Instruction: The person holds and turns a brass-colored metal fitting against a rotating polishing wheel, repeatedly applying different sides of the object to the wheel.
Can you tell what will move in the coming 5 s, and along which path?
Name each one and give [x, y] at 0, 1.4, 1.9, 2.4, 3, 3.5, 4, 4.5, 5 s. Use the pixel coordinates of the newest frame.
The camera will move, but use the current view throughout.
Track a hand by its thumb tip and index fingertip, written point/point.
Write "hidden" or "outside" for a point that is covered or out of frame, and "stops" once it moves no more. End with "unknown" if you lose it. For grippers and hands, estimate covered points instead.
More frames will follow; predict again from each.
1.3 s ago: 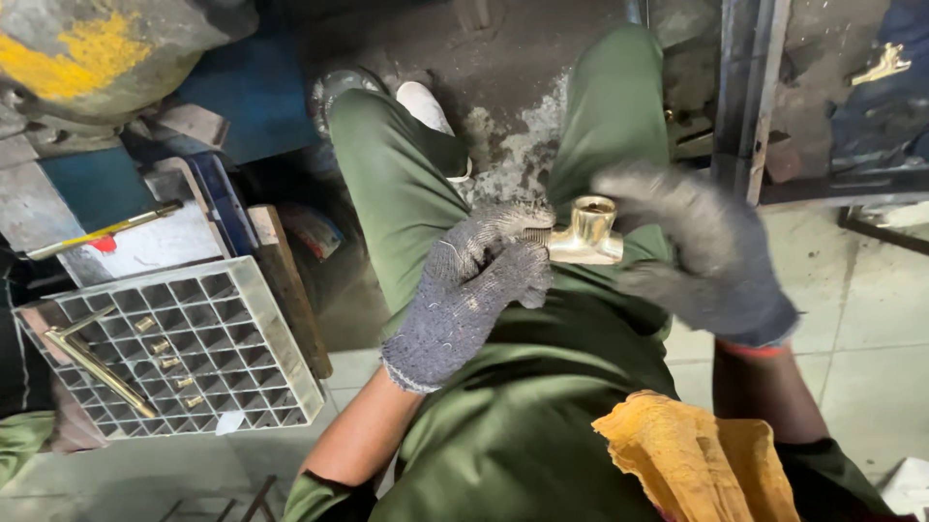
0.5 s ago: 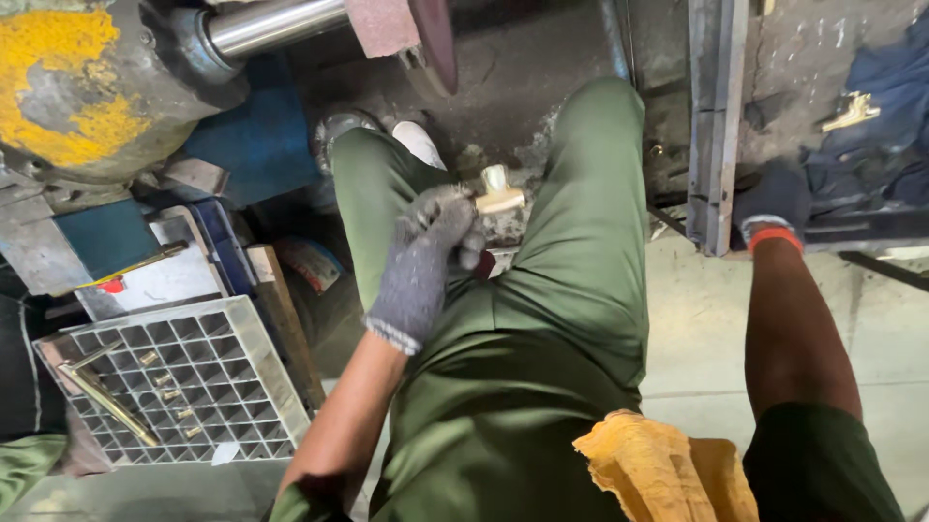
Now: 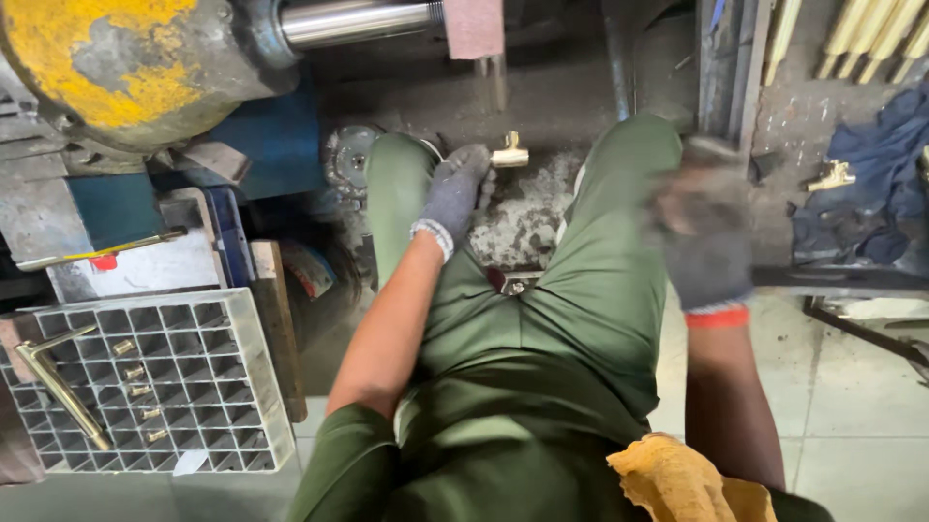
brass T-shaped fitting: [509, 154] [549, 197] [582, 235] [551, 191] [522, 128] [520, 118] [520, 119] stops
left hand: [486, 152]/[491, 167] [507, 193]/[522, 184] [537, 229]/[553, 216] [512, 179]/[532, 189] [492, 118]/[503, 131] [491, 107]/[502, 124] [494, 101]/[502, 130] [494, 106]/[512, 126] [494, 109]/[503, 127]
right hand: [690, 194]/[687, 165] [749, 259]/[780, 244] [583, 266]/[620, 202] [555, 217]/[569, 176] [526, 146]/[537, 126] [520, 131]/[527, 120] [519, 127]/[521, 119] [516, 134]/[521, 127] [517, 130]/[527, 137]

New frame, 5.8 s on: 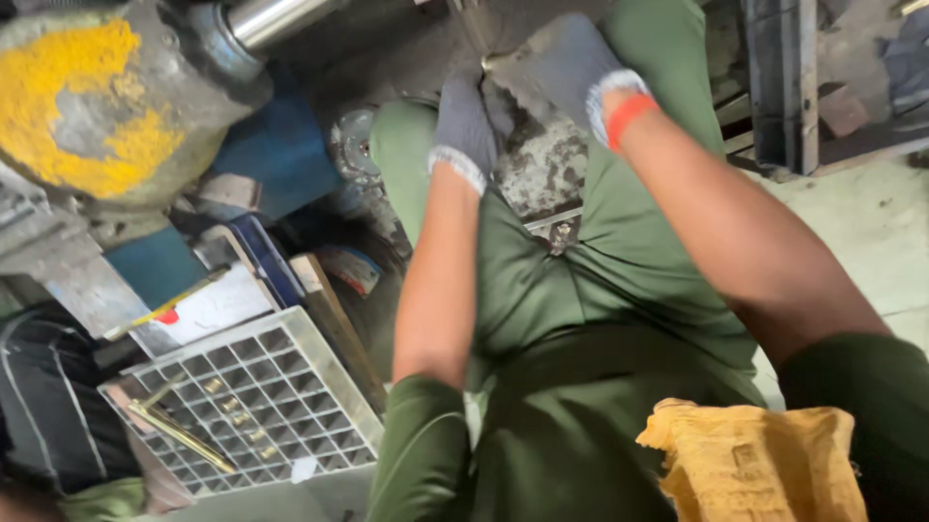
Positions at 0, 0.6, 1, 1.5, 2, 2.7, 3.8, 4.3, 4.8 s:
brass T-shaped fitting: [496, 62] [551, 201] [534, 216] [460, 92] [472, 57] hidden [450, 75] [448, 77] [471, 181]
left hand: [476, 60]/[490, 70] [498, 220]/[505, 182] [516, 257]/[496, 207] [459, 114]/[453, 101] [468, 73]/[459, 78] [464, 73]/[453, 74] [454, 82]/[444, 86] [452, 88]/[443, 95] [459, 224]/[438, 187]
right hand: [495, 76]/[516, 84] [566, 235]/[555, 178] [560, 241]/[551, 154] [482, 91]/[469, 102] [483, 57]/[470, 68] [476, 67]/[467, 90] [456, 99]/[457, 94] [463, 77]/[455, 93] [502, 179]/[483, 159]

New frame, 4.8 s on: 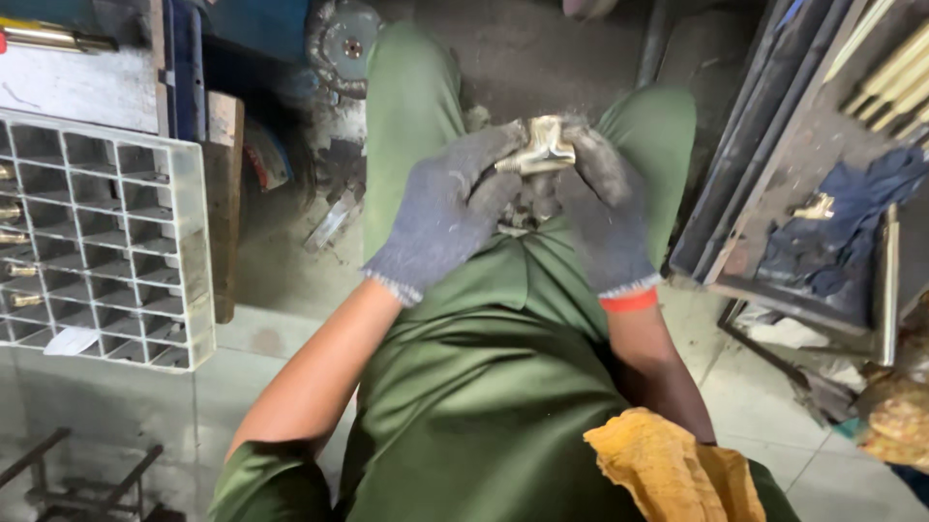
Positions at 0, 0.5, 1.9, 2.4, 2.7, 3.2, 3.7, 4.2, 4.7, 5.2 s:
brass T-shaped fitting: [541, 151] [590, 199] [627, 227] [600, 63] [591, 64] [588, 62] [605, 95] [593, 130] [605, 122] [617, 153]
left hand: [511, 181]/[513, 135] [553, 240]/[553, 185] [583, 242]/[591, 199] [559, 53]/[569, 65] [547, 45]/[554, 57] [552, 47]/[551, 62] [560, 70]/[580, 80] [569, 107]/[578, 123] [574, 112]/[584, 108] [586, 129]/[606, 119]
right hand: [564, 167]/[555, 140] [597, 218]/[606, 189] [608, 248]/[652, 200] [604, 84]/[629, 54] [597, 91]/[607, 71] [586, 72]/[602, 58] [603, 124]/[610, 123] [583, 158]/[592, 133] [590, 148]/[600, 116] [606, 180]/[649, 137]

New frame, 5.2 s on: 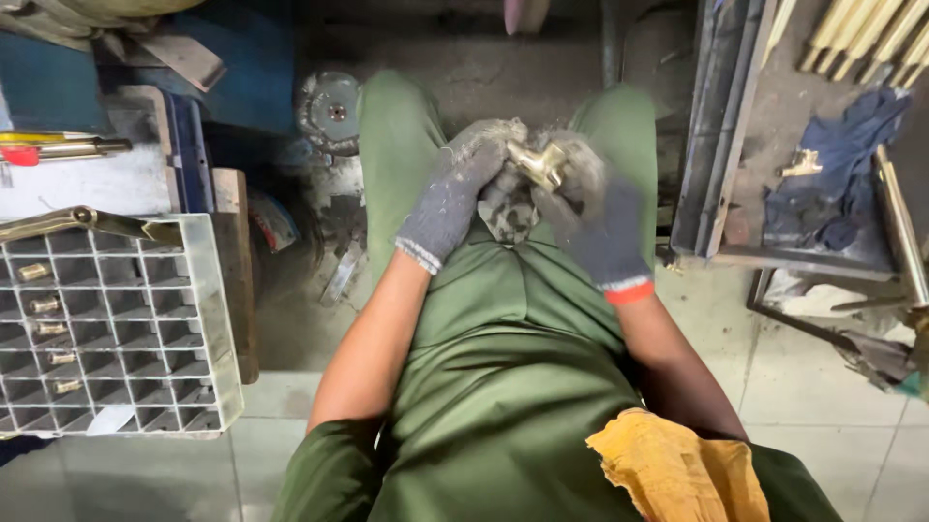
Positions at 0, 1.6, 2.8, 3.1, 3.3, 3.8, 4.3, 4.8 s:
brass T-shaped fitting: [539, 162] [576, 156] [576, 120] [571, 124] [559, 126] [554, 121] [546, 113] [527, 122]
brass T-shaped fitting: [44, 304] [44, 304] hidden hidden hidden hidden [112, 365] outside
left hand: [501, 146]/[522, 133] [157, 282]/[134, 278] [100, 285]/[49, 283] [98, 287]/[54, 289] [95, 292]/[56, 295] [100, 291]/[79, 308] [106, 376]/[71, 392] outside
right hand: [537, 189]/[564, 142] [587, 183]/[587, 171] [586, 143]/[587, 130] [579, 144]/[584, 129] [572, 146]/[574, 134] [565, 137]/[566, 122] [559, 134]/[561, 125] [538, 141]/[541, 135]

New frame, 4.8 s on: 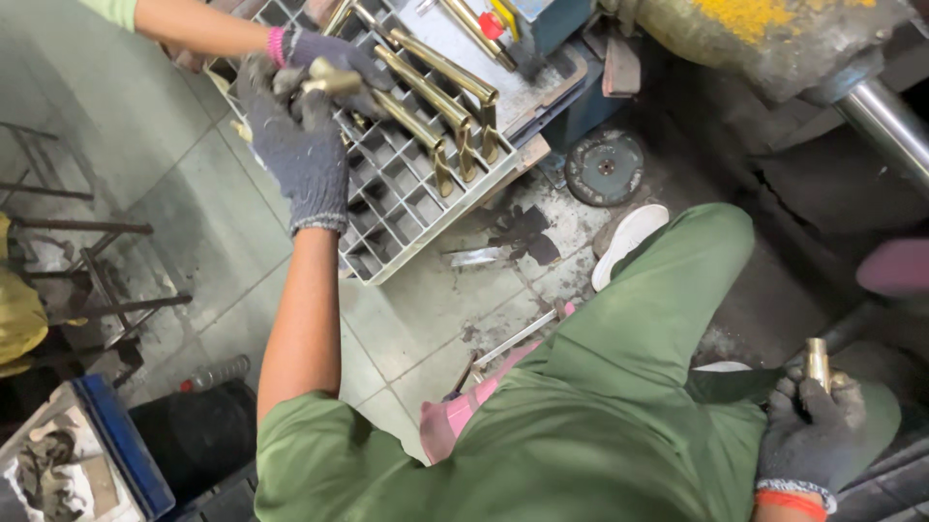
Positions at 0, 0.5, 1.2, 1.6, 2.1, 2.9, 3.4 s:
brass T-shaped fitting: [817, 365] [808, 359] [804, 355] [810, 349] [802, 347] [819, 348] [805, 347]
brass T-shaped fitting: [332, 80] [510, 66] hidden hidden hidden [506, 64] [506, 64]
left hand: [312, 93]/[257, 59] [495, 75]/[504, 23] [518, 61]/[516, 60] [513, 22]/[505, 29] [512, 35]/[504, 37] [756, 257]/[745, 245] [764, 298]/[770, 281]
right hand: [807, 384]/[817, 385] [801, 376]/[812, 376] [798, 370]/[811, 363] [801, 367]/[821, 359] [794, 366]/[812, 358] [801, 365]/[817, 360] [790, 372]/[820, 353]

